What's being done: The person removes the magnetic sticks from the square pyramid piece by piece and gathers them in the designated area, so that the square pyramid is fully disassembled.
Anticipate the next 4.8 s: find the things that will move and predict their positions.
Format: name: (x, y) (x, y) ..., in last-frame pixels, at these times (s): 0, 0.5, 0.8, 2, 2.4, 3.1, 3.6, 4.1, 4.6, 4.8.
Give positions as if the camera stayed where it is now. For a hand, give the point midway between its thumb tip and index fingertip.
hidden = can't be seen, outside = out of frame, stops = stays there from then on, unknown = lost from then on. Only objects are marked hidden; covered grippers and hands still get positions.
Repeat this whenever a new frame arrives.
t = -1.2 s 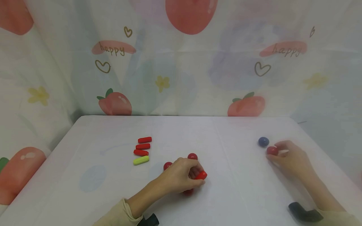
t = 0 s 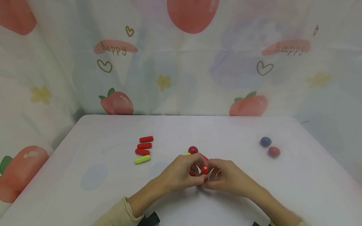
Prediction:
red magnetic stick: (204, 170) (199, 170) (199, 171) (141, 142) (128, 142) (128, 145) stops
red magnetic ball: (201, 182) (207, 177) (208, 178) (207, 178) (208, 179) (207, 178) (208, 179) (209, 175) (209, 171) (209, 171)
red magnetic ball: (180, 167) (188, 169) (188, 169) (180, 170) (180, 170) (180, 170) (180, 170) hidden hidden hidden
left hand: (212, 173) (205, 172) (205, 172) (150, 143) (135, 143) (135, 147) (176, 151) (204, 174) stops
right hand: (211, 180) (212, 179) (212, 180) (212, 181) (212, 181) (212, 180) (212, 181) (213, 178) (214, 174) (215, 174)

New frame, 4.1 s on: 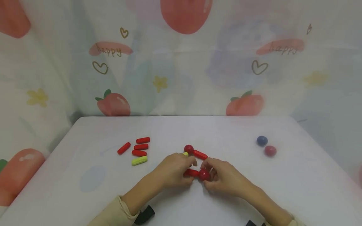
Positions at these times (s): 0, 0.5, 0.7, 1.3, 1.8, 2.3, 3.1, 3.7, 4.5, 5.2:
red magnetic ball: (204, 175) (205, 171) (205, 171) (233, 163) (272, 161) (277, 160) stops
red magnetic stick: (192, 173) (194, 171) (192, 171) (190, 169) (190, 170) (191, 170) (193, 166) (194, 169) (192, 170) (161, 157)
red magnetic ball: hidden hidden hidden hidden hidden hidden (188, 182) (201, 172) (204, 179) (204, 177)
yellow-green magnetic stick: (186, 154) (183, 155) (183, 155) hidden hidden hidden (187, 165) (191, 165) (197, 165) (197, 164)
red magnetic ball: (188, 149) (185, 149) (185, 150) (180, 151) (181, 151) (181, 152) (181, 151) (182, 152) (193, 154) (192, 153)
red magnetic stick: (200, 154) (197, 153) (197, 153) (193, 154) (193, 154) (193, 155) (195, 152) (190, 147) (204, 152) (203, 150)
left hand: (200, 173) (199, 173) (199, 173) (198, 172) (198, 172) (200, 171) (201, 167) (200, 171) (197, 171) (168, 161)
right hand: (209, 178) (210, 174) (211, 173) (238, 165) (276, 162) (283, 160) (257, 160) (207, 174) (206, 179) (208, 178)

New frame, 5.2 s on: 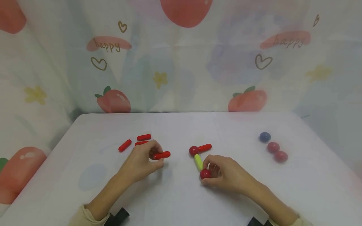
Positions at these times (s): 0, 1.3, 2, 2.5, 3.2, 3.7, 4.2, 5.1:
red magnetic stick: (162, 155) hidden (121, 161) stops
red magnetic ball: (205, 175) (208, 172) (213, 173) (213, 170) (244, 154) (287, 148) (289, 151) (290, 152)
yellow-green magnetic stick: (199, 162) (199, 161) (199, 168) (199, 170) (196, 169) (196, 169) (196, 170) (198, 167)
red magnetic ball: (194, 151) (191, 150) hidden hidden hidden hidden hidden (190, 168)
red magnetic stick: (205, 148) (201, 145) (189, 149) (181, 152) hidden hidden hidden (196, 153)
left hand: (170, 159) (147, 159) (205, 169) (203, 170) (201, 170) (201, 171) (200, 171) (204, 170)
right hand: (209, 176) (211, 174) (217, 175) (217, 172) (249, 156) (289, 149) (294, 153) (277, 146)

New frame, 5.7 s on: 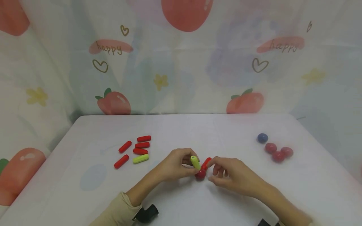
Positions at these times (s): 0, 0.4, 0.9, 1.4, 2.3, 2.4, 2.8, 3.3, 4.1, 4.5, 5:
yellow-green magnetic stick: (196, 163) (191, 165) (191, 166) (166, 163) (144, 166) (144, 167) (143, 168) stops
red magnetic ball: (200, 174) (203, 172) (203, 172) (203, 174) (203, 173) (203, 173) (208, 171) (213, 170) (219, 173) (258, 169) (296, 165)
red magnetic stick: (206, 163) (209, 158) (210, 157) (208, 158) (206, 159) (205, 159) (200, 160) (200, 167) (185, 163) (145, 168) (124, 172)
left hand: (204, 168) (200, 168) (200, 168) (178, 164) (155, 169) (156, 169) (178, 167) (206, 167) (191, 166) (153, 169) (131, 173)
right hand: (215, 174) (207, 175) (207, 175) (208, 177) (209, 176) (209, 176) (212, 173) (218, 171) (224, 175) (261, 170) (296, 166)

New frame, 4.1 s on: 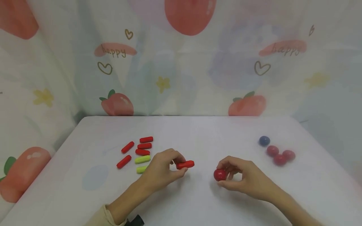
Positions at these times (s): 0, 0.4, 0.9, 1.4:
red magnetic ball: (219, 175) (259, 172) (297, 168) (296, 170)
red magnetic stick: (186, 164) (147, 168) (127, 172) (126, 174)
left hand: (192, 167) (154, 170) (133, 173) (132, 176)
right hand: (225, 177) (262, 173) (297, 169) (297, 170)

